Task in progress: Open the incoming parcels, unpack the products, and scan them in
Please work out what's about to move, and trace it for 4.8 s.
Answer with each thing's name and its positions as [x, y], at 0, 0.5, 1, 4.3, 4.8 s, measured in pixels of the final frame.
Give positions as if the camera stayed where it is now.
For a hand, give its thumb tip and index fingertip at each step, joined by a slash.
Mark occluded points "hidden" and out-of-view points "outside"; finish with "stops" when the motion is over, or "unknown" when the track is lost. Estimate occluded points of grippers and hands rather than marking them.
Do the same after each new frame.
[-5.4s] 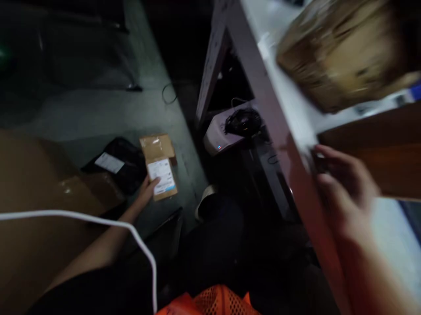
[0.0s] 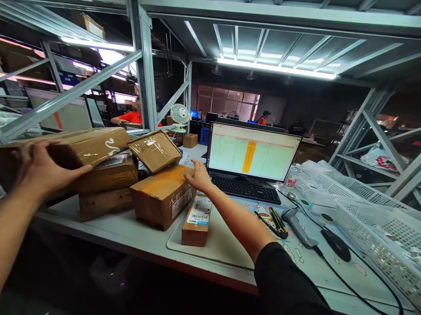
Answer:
long cardboard box with white squiggle: hidden hidden [67, 156] hidden [137, 172]
right hand: [185, 174]/[190, 160] [174, 166]/[181, 153] [174, 171]/[179, 157] [166, 272]/[152, 252] [153, 261]/[152, 245]

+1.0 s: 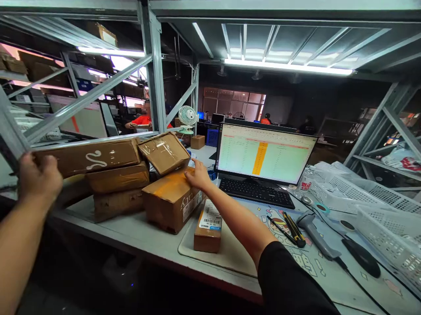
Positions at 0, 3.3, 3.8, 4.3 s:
long cardboard box with white squiggle: [86, 157] hidden [155, 176] [155, 176]
right hand: [185, 172]/[190, 158] [178, 277]/[164, 255] [166, 265]/[165, 248] outside/[310, 303]

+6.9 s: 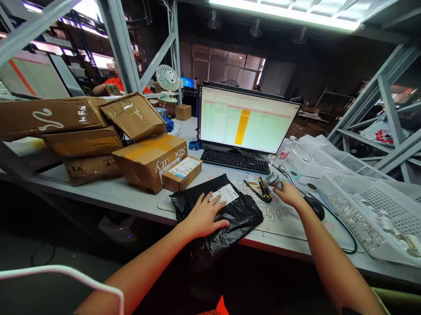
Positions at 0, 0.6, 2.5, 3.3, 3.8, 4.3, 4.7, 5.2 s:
black plastic mailer bag: [217, 214] [214, 214] [220, 203] [221, 205] [221, 207] [228, 208] stops
gray barcode scanner: [276, 182] [277, 169] [288, 196] stops
yellow and black utility knife: [264, 189] [264, 189] [263, 187] [264, 167] [261, 174] [257, 169] [235, 186] [255, 213]
left hand: [229, 224]/[227, 204] [217, 214]/[218, 200] [204, 192]/[198, 197] [204, 200]/[198, 196] [204, 199]/[198, 196] [209, 201]/[206, 200] [220, 213]/[211, 190] [220, 213]/[210, 193]
right hand: [274, 190]/[275, 188] [269, 170]/[270, 167] [262, 192]/[265, 187] [264, 172]/[266, 168] [255, 177]/[260, 177] [251, 171]/[254, 170] [239, 190]/[232, 181] [264, 218]/[250, 212]

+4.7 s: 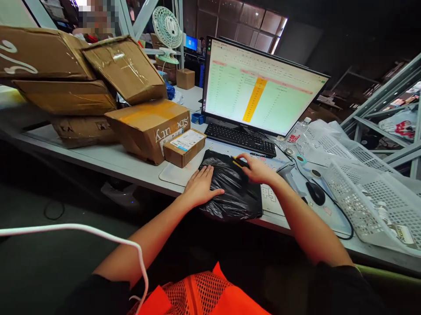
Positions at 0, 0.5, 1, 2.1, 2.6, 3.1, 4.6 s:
yellow and black utility knife: [241, 164] [261, 194] [274, 184] [282, 193] stops
left hand: [222, 189]/[214, 166] [222, 190]/[212, 169] [235, 184]/[233, 184] [235, 181]/[235, 181] [239, 189]/[235, 187] [244, 187]/[237, 190] [209, 213]/[204, 204]
right hand: [244, 168]/[237, 159] [267, 198]/[253, 191] [272, 186]/[270, 177] [237, 169]/[233, 163] [236, 171]/[235, 164] [232, 183]/[229, 167] [227, 168]/[226, 165]

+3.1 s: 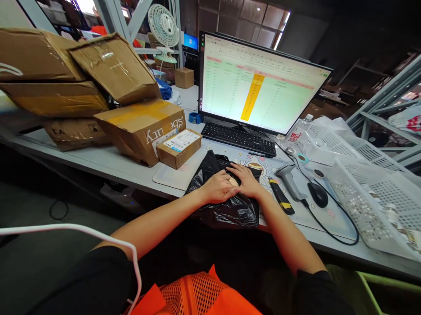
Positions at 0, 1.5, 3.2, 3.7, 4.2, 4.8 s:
black plastic mailer bag: [224, 191] [224, 192] outside hidden hidden hidden
left hand: [239, 190]/[232, 192] [202, 217]/[197, 207] unknown
right hand: [229, 185]/[226, 168] [223, 169]/[223, 166] unknown

